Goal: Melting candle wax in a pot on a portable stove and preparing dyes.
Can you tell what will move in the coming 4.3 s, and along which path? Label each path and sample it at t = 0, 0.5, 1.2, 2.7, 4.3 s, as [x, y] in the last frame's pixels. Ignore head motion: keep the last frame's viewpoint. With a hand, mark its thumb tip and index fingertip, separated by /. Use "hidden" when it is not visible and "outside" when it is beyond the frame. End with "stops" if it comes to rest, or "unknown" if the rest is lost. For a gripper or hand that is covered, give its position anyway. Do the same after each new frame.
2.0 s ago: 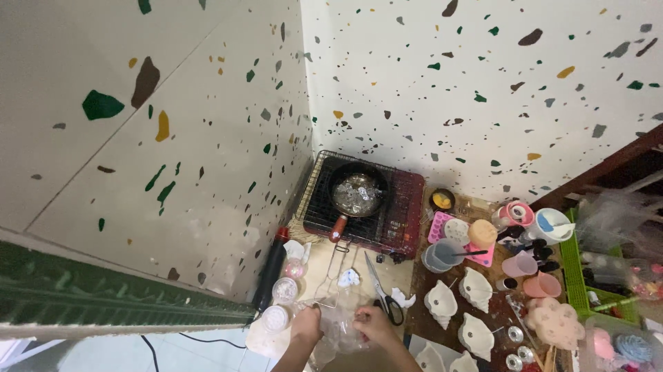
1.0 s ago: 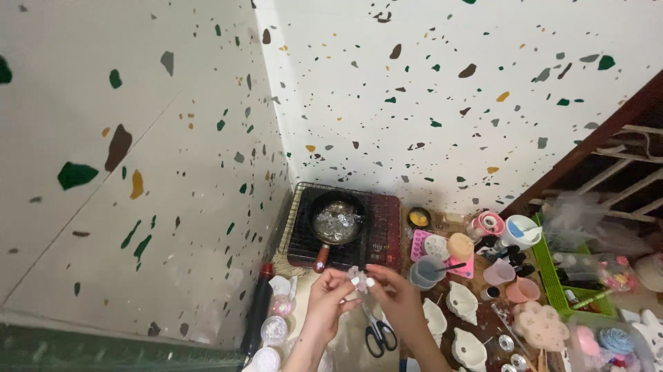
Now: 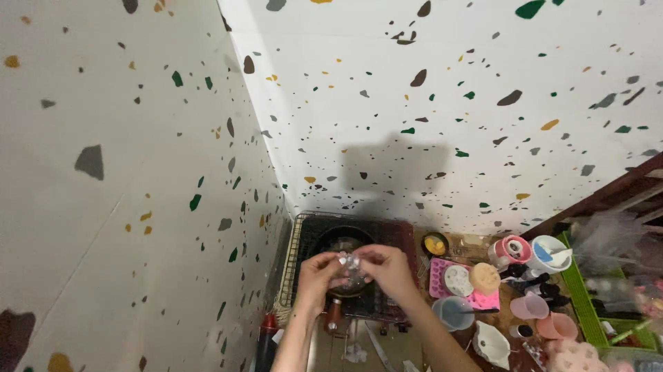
clear gel wax chunk: [349, 266] [343, 257] [343, 257] [346, 245] hidden
left hand: [339, 259]/[343, 255] [336, 252]/[338, 249] [337, 255]/[339, 250] [326, 244]/[324, 239] outside
right hand: [359, 261]/[356, 253] [351, 254]/[346, 245] [347, 257]/[345, 249] [357, 244]/[353, 236] outside

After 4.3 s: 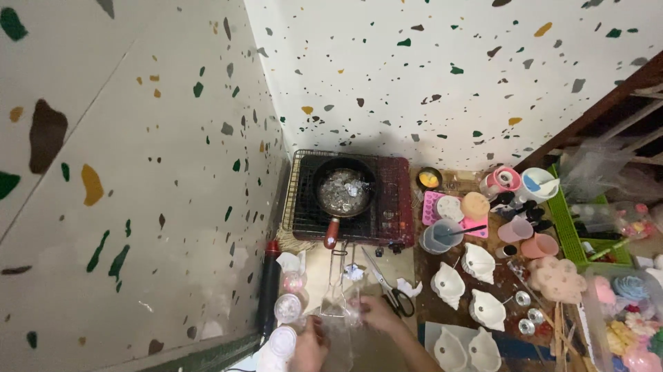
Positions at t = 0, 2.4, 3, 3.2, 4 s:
clear plastic bag of gel wax: [340, 333] hidden [328, 295] [328, 295] hidden
clear gel wax chunk: hidden [369, 270] [359, 202] [347, 178] [349, 167]
right hand: [355, 319]/[348, 304] [374, 279]/[372, 266] [389, 196]/[385, 193] [378, 173]/[372, 167] [364, 163]/[361, 163]

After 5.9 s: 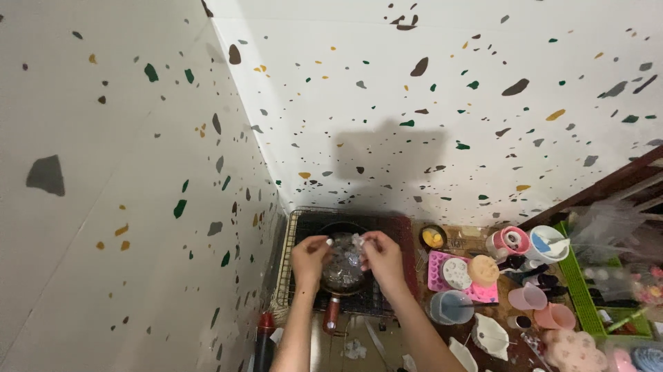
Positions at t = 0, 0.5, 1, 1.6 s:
left hand: [326, 244]/[327, 239] [327, 240]/[325, 234] [324, 242]/[323, 241] [302, 340]/[301, 335]
right hand: [364, 245]/[361, 238] [369, 242]/[365, 240] [368, 253]/[364, 250] [467, 317]/[474, 312]

